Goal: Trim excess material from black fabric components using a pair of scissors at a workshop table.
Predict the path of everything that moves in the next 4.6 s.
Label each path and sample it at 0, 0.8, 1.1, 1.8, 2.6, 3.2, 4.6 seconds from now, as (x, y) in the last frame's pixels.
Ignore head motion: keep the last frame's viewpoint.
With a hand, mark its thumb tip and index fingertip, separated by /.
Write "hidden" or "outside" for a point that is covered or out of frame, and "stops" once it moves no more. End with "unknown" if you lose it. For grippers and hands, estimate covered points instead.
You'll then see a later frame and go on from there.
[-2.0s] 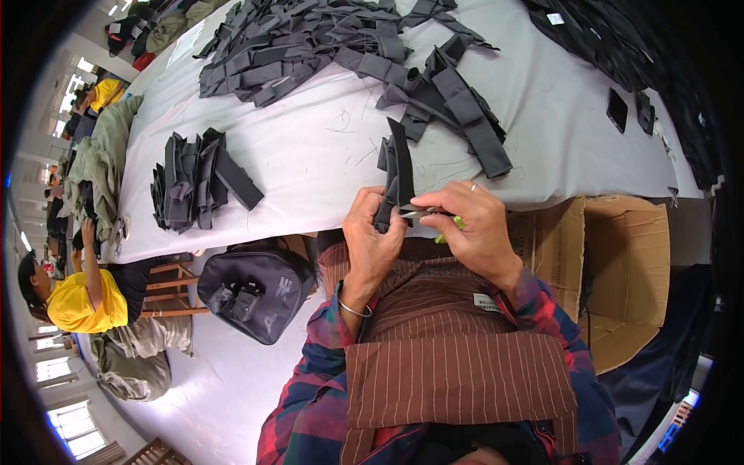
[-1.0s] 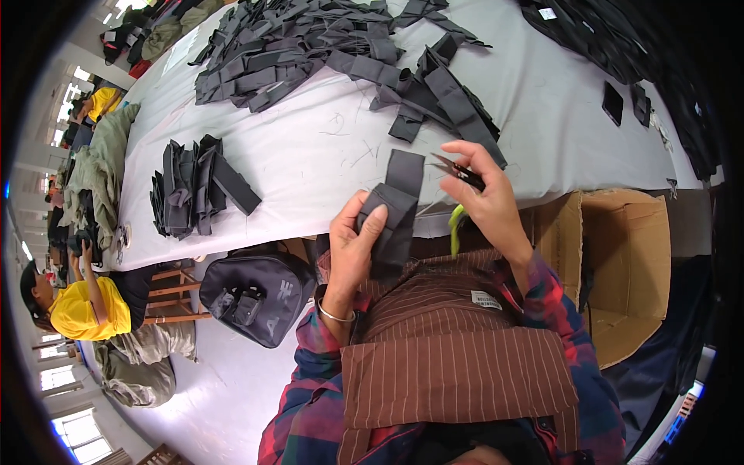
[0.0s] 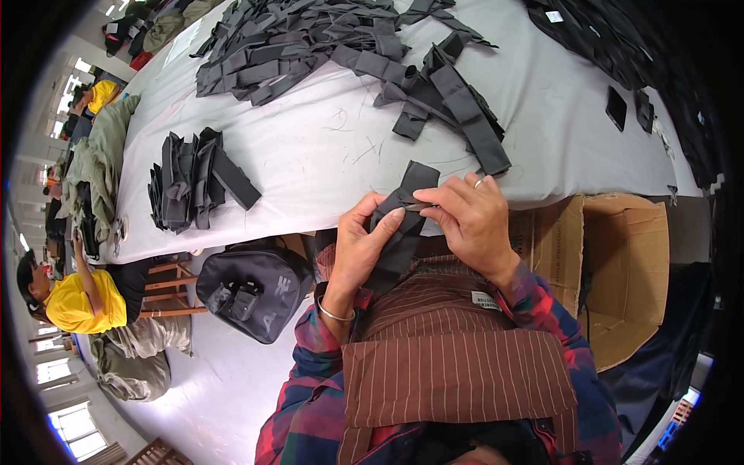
black fabric strip piece: (400, 223) (403, 210) (398, 202) (374, 169) (398, 174) (400, 181) (416, 180)
thread snips with green cord: (423, 206) (418, 203) (423, 202) (415, 199) (418, 207) (408, 200) (430, 229)
left hand: (401, 211)/(401, 211) (404, 222)/(401, 210) (395, 221)/(396, 209) (382, 215)/(375, 210) (393, 220)/(385, 222) (387, 221)/(385, 223) (387, 216)/(399, 196)
right hand: (427, 208)/(424, 194) (425, 208)/(425, 194) (428, 205)/(430, 196) (414, 205)/(418, 197) (417, 212)/(420, 198) (408, 206)/(413, 197) (420, 231)/(417, 219)

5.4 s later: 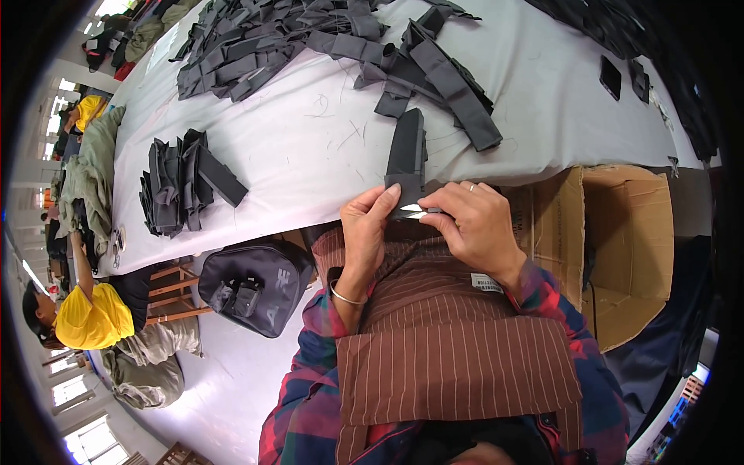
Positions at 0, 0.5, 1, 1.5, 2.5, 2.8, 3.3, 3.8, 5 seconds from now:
black fabric strip piece: (406, 163) (410, 167) (412, 226) (404, 227) (402, 231) (403, 232) (403, 234) (403, 235) (395, 227)
thread snips with green cord: (423, 212) (430, 214) (452, 165) (427, 167) (415, 171) (410, 172) (415, 172) (408, 174) (425, 156)
left hand: (394, 190)/(400, 184) (401, 190)/(408, 182) (386, 183)/(422, 184) (378, 176)/(408, 175) (373, 180)/(396, 175) (374, 181)/(399, 175) (373, 182)/(400, 183) (372, 185)/(398, 183) (365, 183)/(381, 166)
right hand: (428, 216)/(430, 204) (431, 215)/(430, 205) (431, 175)/(419, 171) (435, 174)/(430, 154) (420, 177)/(421, 164) (415, 176)/(415, 164) (419, 175)/(419, 163) (413, 176)/(413, 166) (407, 160)/(411, 160)

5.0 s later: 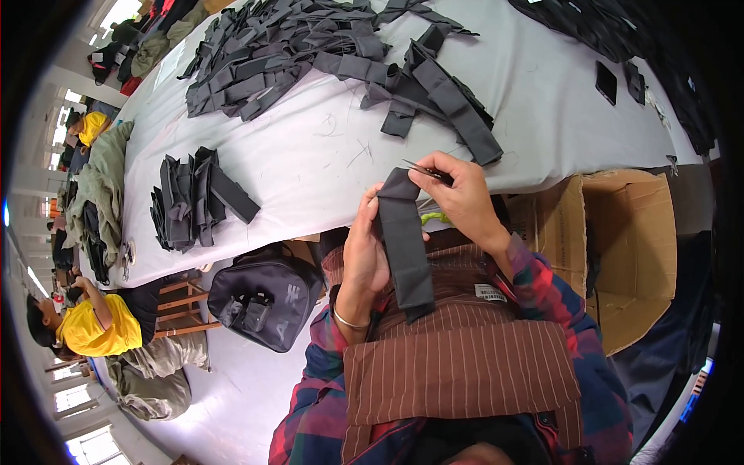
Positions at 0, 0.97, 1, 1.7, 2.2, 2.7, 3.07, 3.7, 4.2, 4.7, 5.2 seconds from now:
black fabric strip piece: (403, 242) (388, 257) (389, 256) (391, 215) (374, 194) (354, 207) (343, 208) (344, 212) (345, 214) (362, 212) (365, 207)
thread snips with green cord: (430, 173) (422, 221) (424, 217) (452, 216) (435, 257) (432, 223) (424, 207) (415, 209) (403, 215) (410, 202) (455, 191)
left hand: (373, 200)/(388, 183) (364, 222)/(363, 199) (366, 227)/(365, 197) (394, 243)/(378, 179) (365, 200)/(374, 187) (352, 211)/(352, 192) (360, 214)/(335, 185) (373, 219)/(352, 189) (377, 221)/(356, 189) (360, 231)/(362, 189) (345, 205)/(354, 196)
right hand: (413, 177)/(417, 177) (411, 226)/(416, 225) (412, 222)/(419, 221) (430, 225)/(429, 221) (434, 233)/(414, 218) (433, 227)/(417, 202) (424, 212)/(419, 198) (418, 213)/(414, 199) (414, 219)/(414, 208) (400, 217)/(383, 188) (431, 209)/(420, 202)

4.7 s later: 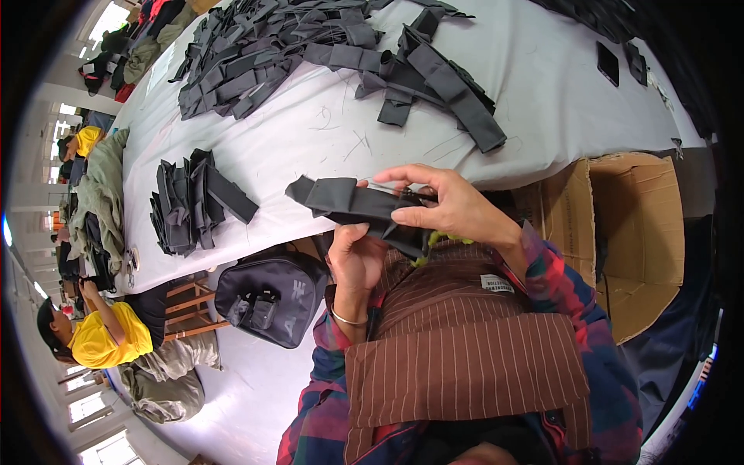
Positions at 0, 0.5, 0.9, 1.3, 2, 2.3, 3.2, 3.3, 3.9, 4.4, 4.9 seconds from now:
black fabric strip piece: (360, 207) (364, 201) (361, 211) (349, 197) (372, 198) (369, 200) (398, 224) (397, 224) (400, 235) (400, 228) (395, 226)
thread snips with green cord: (409, 194) (457, 181) (450, 191) (429, 188) (409, 196) (404, 196) (403, 165) (407, 164) (401, 174) (427, 203) (417, 216)
left hand: (359, 227)/(360, 182) (343, 200)/(352, 190) (319, 204)/(326, 194) (347, 209)/(341, 186) (390, 217)/(363, 200) (388, 214)/(362, 193) (399, 208)/(382, 171) (399, 210)/(382, 171) (398, 217)/(389, 177) (397, 226)/(395, 194) (407, 242)/(380, 176)
right hand: (400, 211)/(381, 181) (433, 200)/(421, 194) (441, 209)/(426, 204) (436, 194)/(429, 168) (418, 205)/(412, 196) (422, 203)/(414, 194) (410, 169)/(403, 156) (410, 169)/(404, 154) (414, 177)/(408, 167) (433, 207)/(425, 192) (426, 218)/(420, 208)

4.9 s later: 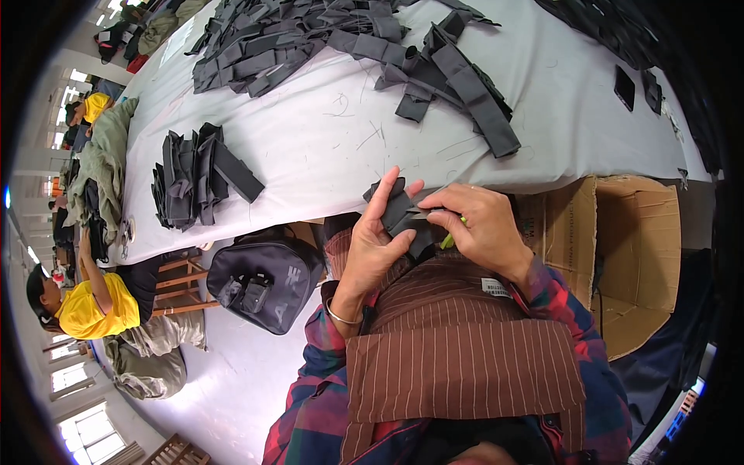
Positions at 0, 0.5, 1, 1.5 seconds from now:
thread snips with green cord: (428, 212) (436, 208) (434, 208) (416, 222)

